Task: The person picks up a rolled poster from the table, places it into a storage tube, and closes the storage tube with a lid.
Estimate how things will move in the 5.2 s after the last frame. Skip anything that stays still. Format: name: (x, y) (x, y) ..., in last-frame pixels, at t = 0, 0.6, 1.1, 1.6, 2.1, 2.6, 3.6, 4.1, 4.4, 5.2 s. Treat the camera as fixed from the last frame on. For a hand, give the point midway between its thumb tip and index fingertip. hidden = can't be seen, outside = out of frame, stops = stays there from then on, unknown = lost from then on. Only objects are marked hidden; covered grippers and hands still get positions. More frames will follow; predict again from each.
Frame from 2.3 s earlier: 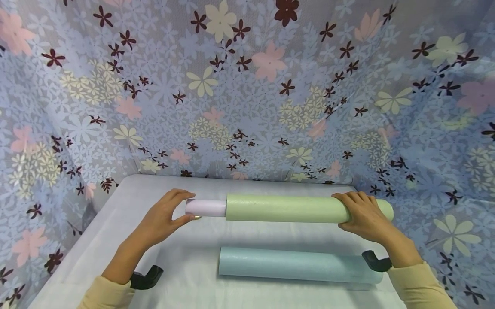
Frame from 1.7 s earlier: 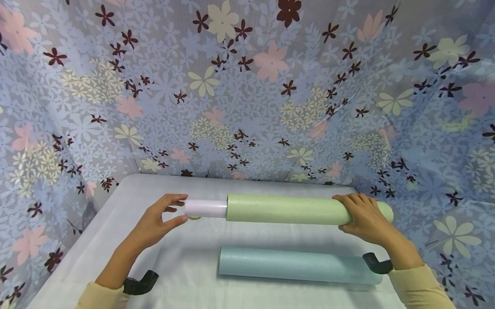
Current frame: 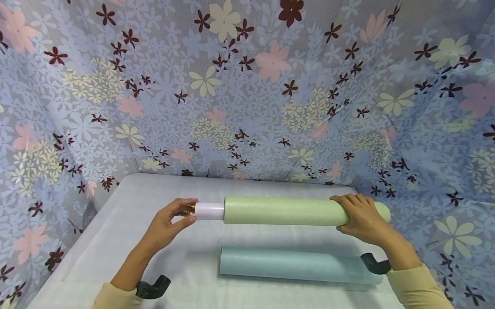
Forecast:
rolled white poster: (210, 211) (217, 210) (221, 210) hidden hidden hidden hidden hidden hidden hidden
round gold lid: (192, 210) (192, 210) (192, 210) (192, 210) (192, 210) (192, 210) (192, 210) (192, 210) (192, 210) (204, 210)
left hand: (204, 209) (219, 207) (228, 208) (231, 209) (233, 210) (233, 210) (218, 197) (212, 191) (212, 193) (212, 203)

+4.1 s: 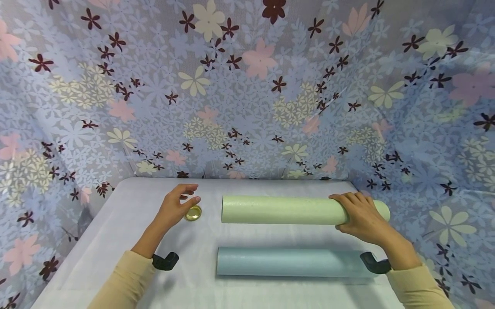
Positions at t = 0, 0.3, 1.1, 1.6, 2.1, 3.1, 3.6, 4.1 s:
left hand: (206, 192) (206, 194) (207, 203) (206, 207) stops

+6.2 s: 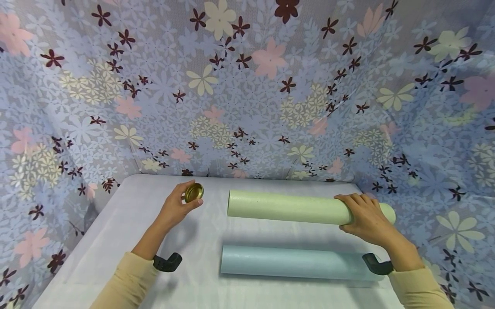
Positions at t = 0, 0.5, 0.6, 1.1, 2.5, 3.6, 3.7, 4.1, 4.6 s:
round gold lid: (193, 193) (198, 193) (198, 193) (203, 196) (221, 201) (225, 204) stops
left hand: (205, 190) (209, 190) (209, 190) (213, 194) (228, 200) (231, 201) stops

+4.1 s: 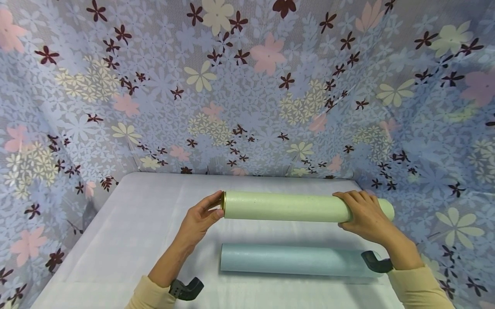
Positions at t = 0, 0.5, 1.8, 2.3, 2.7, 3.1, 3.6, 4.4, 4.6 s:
left hand: (229, 201) (229, 201) (230, 204) (230, 203) (227, 198) (227, 192) (239, 195) (244, 201) (245, 201)

